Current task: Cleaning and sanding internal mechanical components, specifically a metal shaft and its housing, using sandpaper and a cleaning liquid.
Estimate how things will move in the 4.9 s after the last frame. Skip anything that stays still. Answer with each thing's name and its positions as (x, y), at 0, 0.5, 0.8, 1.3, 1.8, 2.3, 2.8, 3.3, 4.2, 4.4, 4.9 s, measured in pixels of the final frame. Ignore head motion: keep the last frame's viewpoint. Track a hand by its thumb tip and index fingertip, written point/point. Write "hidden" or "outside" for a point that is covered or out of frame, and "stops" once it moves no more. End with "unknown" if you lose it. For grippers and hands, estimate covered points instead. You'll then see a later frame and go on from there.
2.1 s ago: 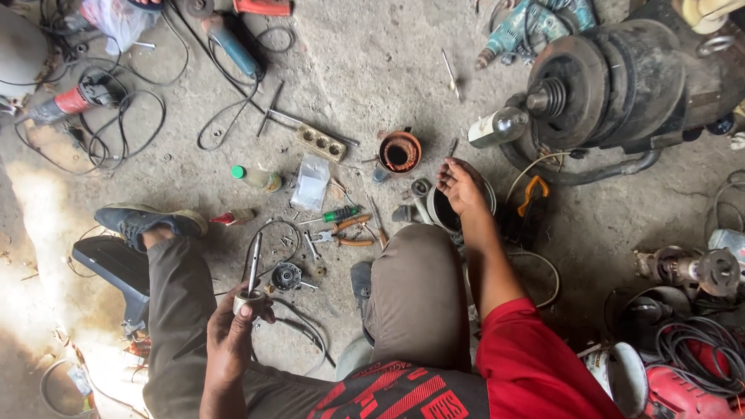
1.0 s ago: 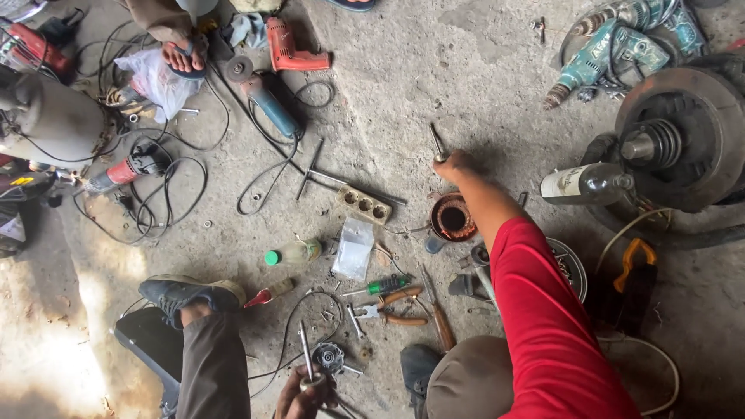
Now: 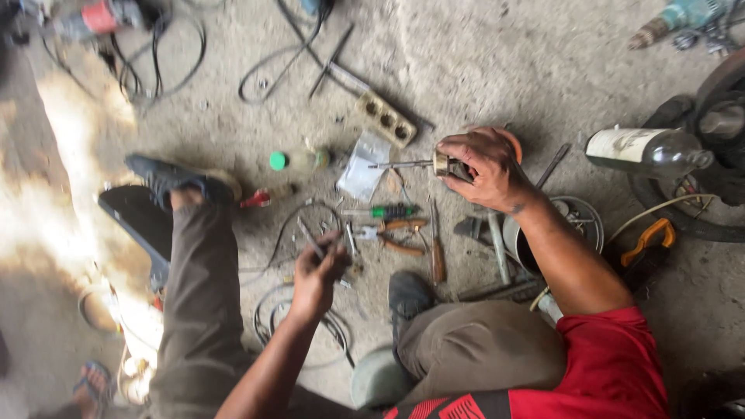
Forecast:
motor rotor with long shiny shaft: (320, 253) (354, 256) (358, 258) (354, 247) (320, 263) (365, 293) (366, 308) (367, 311) (347, 287) (312, 296) (287, 270)
motor rotor with brassy core and dark shaft: (442, 164) (411, 236) (411, 239) (427, 222) (539, 133) (529, 133) (529, 133) (529, 133) (529, 133) (529, 133) hidden
left hand: (339, 247)/(339, 238) (382, 266)/(391, 242) (386, 269)/(391, 251) (373, 258)/(370, 243) (334, 278)/(333, 255) (376, 308)/(378, 287) (378, 321)/(379, 303) (381, 325)/(379, 305) (358, 297)/(352, 287) (322, 301)/(317, 282) (303, 273)/(282, 262)
right hand: (445, 171)/(440, 147) (425, 249)/(400, 225) (423, 253)/(399, 227) (437, 233)/(422, 205) (523, 138)/(552, 118) (399, 265)/(390, 261) (401, 274)/(394, 270) (405, 280)/(397, 276) (415, 217)/(410, 215) (423, 186)/(420, 178) (310, 211)/(300, 179)

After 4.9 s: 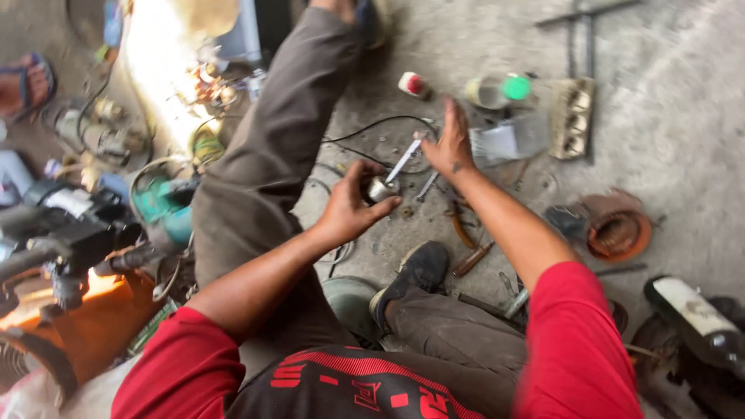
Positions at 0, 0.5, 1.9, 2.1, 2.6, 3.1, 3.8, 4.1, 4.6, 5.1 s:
motor rotor with long shiny shaft: (382, 186) (336, 188) (269, 303) (289, 237) (308, 189) (307, 196) (340, 214) (327, 263) (311, 336) outside
small squeeze bottle with red nozzle: (413, 85) (427, 102) (333, 281) (380, 158) (390, 84) (386, 93) (379, 108) (376, 116) stops
dark gray piece of sandpaper: (519, 260) (519, 260) (519, 260) (519, 260) (519, 260) (519, 260) (506, 247) (432, 310) (333, 403) outside
left hand: (399, 203)/(380, 173) (343, 202)/(336, 168) (280, 307)/(271, 291) (303, 252)/(286, 222) (324, 206)/(306, 174) (321, 204)/(309, 186) (354, 230)/(342, 200) (347, 284)/(338, 245) (335, 372)/(329, 327) outside/(323, 415)
right hand: (417, 136)/(442, 101) (437, 103)/(437, 82) (447, 224)/(414, 216) (423, 156)/(428, 134) (407, 102)/(414, 79) (518, 202)/(518, 199) (520, 253)/(527, 250) (454, 296)/(456, 282) (376, 402)/(369, 355) outside

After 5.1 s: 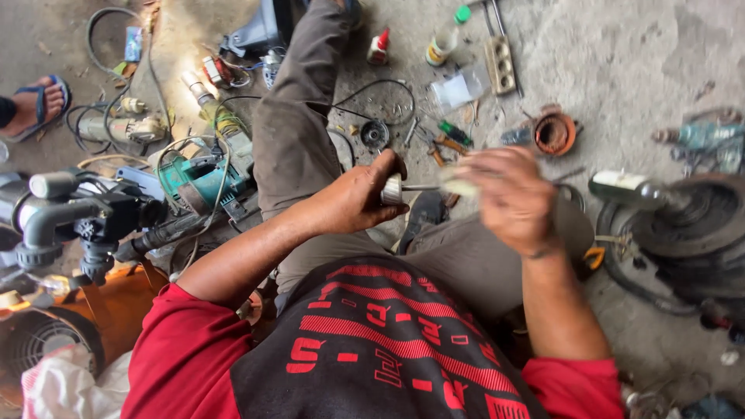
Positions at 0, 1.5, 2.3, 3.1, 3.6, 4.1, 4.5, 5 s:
motor rotor with long shiny shaft: (395, 189) (392, 216) (386, 212) (386, 219) (380, 227) (382, 222) (381, 227) (369, 231)
dark gray piece of sandpaper: (459, 183) (415, 212) (429, 207) (403, 219) (412, 222) (412, 221) (396, 226) (388, 224)
left hand: (403, 213)/(396, 176) (411, 240)/(398, 205) (398, 231)/(390, 201) (393, 240)/(390, 207) (392, 242)/(387, 205) (393, 244)/(387, 200) (392, 246)/(389, 213) (385, 251)/(372, 185)
right hand: (485, 177)/(464, 170) (417, 208)/(420, 215) (414, 199)/(415, 203) (405, 217)/(411, 222) (408, 210)/(415, 218) (407, 215)/(406, 218) (400, 219)/(401, 223) (388, 227)/(387, 227)

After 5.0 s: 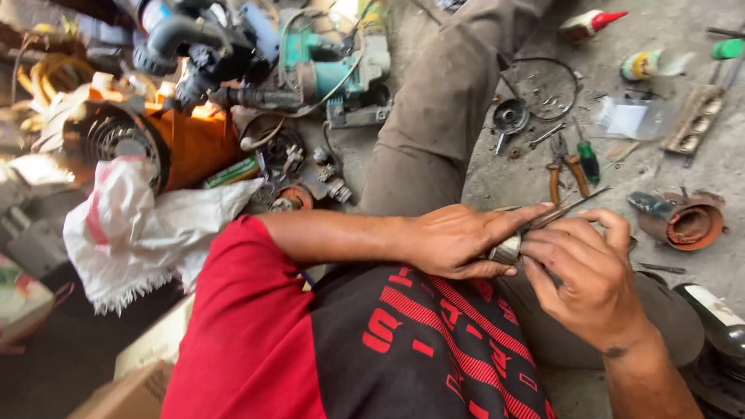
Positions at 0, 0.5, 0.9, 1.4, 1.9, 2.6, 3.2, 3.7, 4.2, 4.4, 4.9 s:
motor rotor with long shiny shaft: (506, 247) (486, 226) (500, 240) (504, 246) (506, 239) (509, 241) (497, 234) (504, 239) (497, 244) (519, 235) (505, 235)
dark gray piece of sandpaper: (527, 250) (517, 229) (546, 254) (534, 253) (530, 249) (535, 251) (563, 257) (566, 264) (559, 264) (553, 253) (558, 254)
left hand: (509, 276)/(544, 205) (499, 244)/(527, 210) (503, 264)/(533, 201) (498, 265)/(530, 209) (505, 264)/(538, 207) (512, 261)/(542, 213) (510, 251)/(533, 214) (513, 267)/(542, 213) (505, 267)/(538, 220) (522, 260)/(551, 210) (513, 264)/(529, 226)
right hand: (531, 256)/(533, 258) (526, 242)/(524, 241) (544, 245)/(547, 252) (539, 247)/(543, 251) (538, 247)/(542, 248) (546, 250)/(544, 252) (546, 247)/(544, 249) (553, 256)/(554, 256) (539, 258)/(548, 259) (548, 244)/(548, 249) (556, 249)/(555, 257)

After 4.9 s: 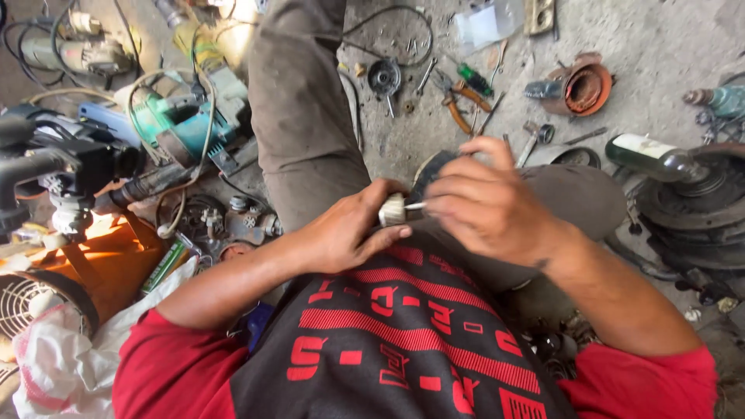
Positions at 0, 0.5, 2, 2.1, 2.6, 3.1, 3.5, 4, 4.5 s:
motor rotor with long shiny shaft: (393, 209) (390, 209) (395, 199) (395, 204) (396, 216) (398, 220) (408, 211) (411, 198) (403, 209)
dark gray piece of sandpaper: (434, 208) (435, 214) (418, 210) (454, 210) (453, 214) (459, 211) (433, 208) (435, 201) (427, 207)
left hand: (411, 232)/(411, 190) (400, 211)/(404, 213) (402, 208)/(407, 210) (406, 225)/(405, 204) (410, 239)/(408, 195) (405, 244)/(408, 197) (412, 229)/(415, 183) (424, 228)/(424, 183) (422, 229)/(420, 181)
right hand: (430, 205)/(433, 211) (431, 205)/(432, 214) (423, 207)/(425, 211) (446, 209)/(445, 211) (435, 205)/(431, 209) (436, 208)/(434, 205) (432, 203)/(433, 203) stops

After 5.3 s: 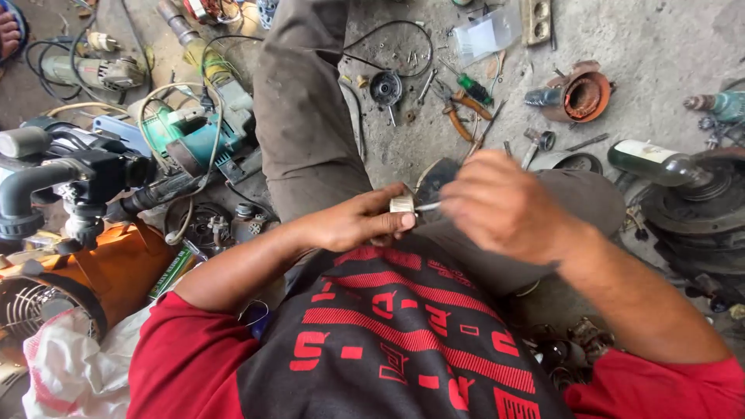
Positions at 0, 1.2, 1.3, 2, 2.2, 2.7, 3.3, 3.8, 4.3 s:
motor rotor with long shiny shaft: (403, 208) (405, 214) (405, 206) (405, 199) (412, 204) (411, 213) (405, 190) (400, 199) (415, 185)
dark gray piece of sandpaper: (448, 207) (439, 212) (473, 204) (474, 194) (443, 205) (457, 207) (502, 187) (490, 189) (436, 184)
left hand: (410, 221)/(415, 213) (417, 236)/(418, 191) (416, 231)/(415, 186) (417, 221)/(416, 179) (424, 222)/(426, 177) (418, 230)/(423, 186) (416, 208)/(419, 166) (414, 221)/(425, 189) (422, 205)/(427, 167)
right hand: (440, 211)/(436, 213) (438, 204)/(436, 206) (455, 199)/(453, 199) (453, 188)/(452, 191) (442, 192)/(444, 195) (442, 197)/(444, 201) (492, 181)/(479, 183) (485, 181)/(480, 183) (439, 184)/(437, 183)

